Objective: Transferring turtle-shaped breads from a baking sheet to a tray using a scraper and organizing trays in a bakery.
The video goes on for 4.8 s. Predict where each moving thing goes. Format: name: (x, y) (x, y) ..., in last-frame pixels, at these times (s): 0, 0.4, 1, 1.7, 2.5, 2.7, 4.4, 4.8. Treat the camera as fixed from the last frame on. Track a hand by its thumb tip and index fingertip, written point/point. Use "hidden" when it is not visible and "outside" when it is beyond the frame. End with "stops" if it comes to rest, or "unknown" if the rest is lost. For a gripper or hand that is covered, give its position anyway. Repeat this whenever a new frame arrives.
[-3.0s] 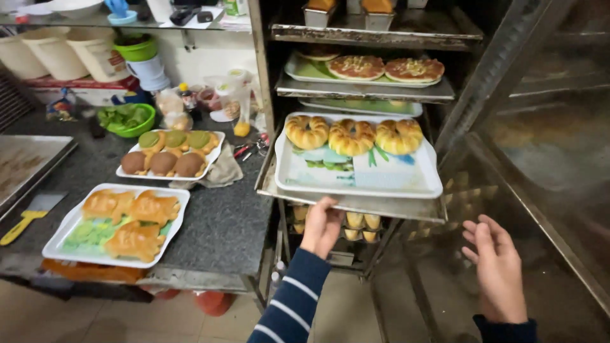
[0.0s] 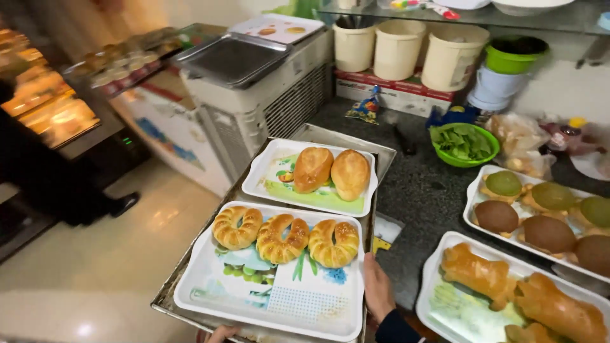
large metal baking sheet: (284, 233) (291, 206) (296, 203) stops
white tray with three ring-shaped breads: (274, 270) (269, 220) (268, 218) (269, 221) (263, 217) (254, 225) (57, 243) (3, 238)
white tray with two oval breads: (311, 176) (322, 161) (321, 157) (323, 159) (325, 163) (335, 169) (248, 74) (133, 87)
right hand: (370, 254)/(362, 258) (341, 226)/(328, 237) (350, 220)/(340, 237) (353, 229)/(346, 239) (352, 183)/(351, 193) (363, 193)/(364, 198) (288, 126)/(283, 116) (115, 119)/(118, 114)

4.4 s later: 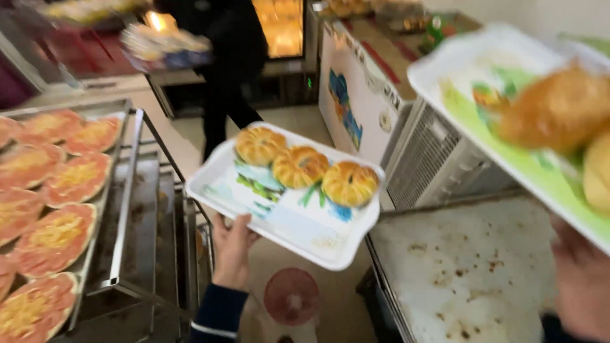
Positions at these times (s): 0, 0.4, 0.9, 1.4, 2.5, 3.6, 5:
white tray with three ring-shaped breads: (288, 192) (252, 154) (267, 114) (272, 92) (344, 62) (356, 35) hidden
white tray with two oval breads: (539, 124) (417, 78) (344, 55) (368, 73) (422, 68) (422, 68) hidden
left hand: (247, 216)/(233, 202) (225, 174)/(209, 163) (247, 125)/(237, 121) (253, 97)/(243, 93) (323, 58)/(324, 58) (342, 49)/(343, 54) (385, 248)/(388, 267)
right hand: (593, 239)/(582, 217) (426, 124)/(418, 113) (365, 75)/(361, 69) (381, 83)/(383, 80) (420, 69)/(422, 74) (379, 117)/(381, 122) (338, 340)/outside

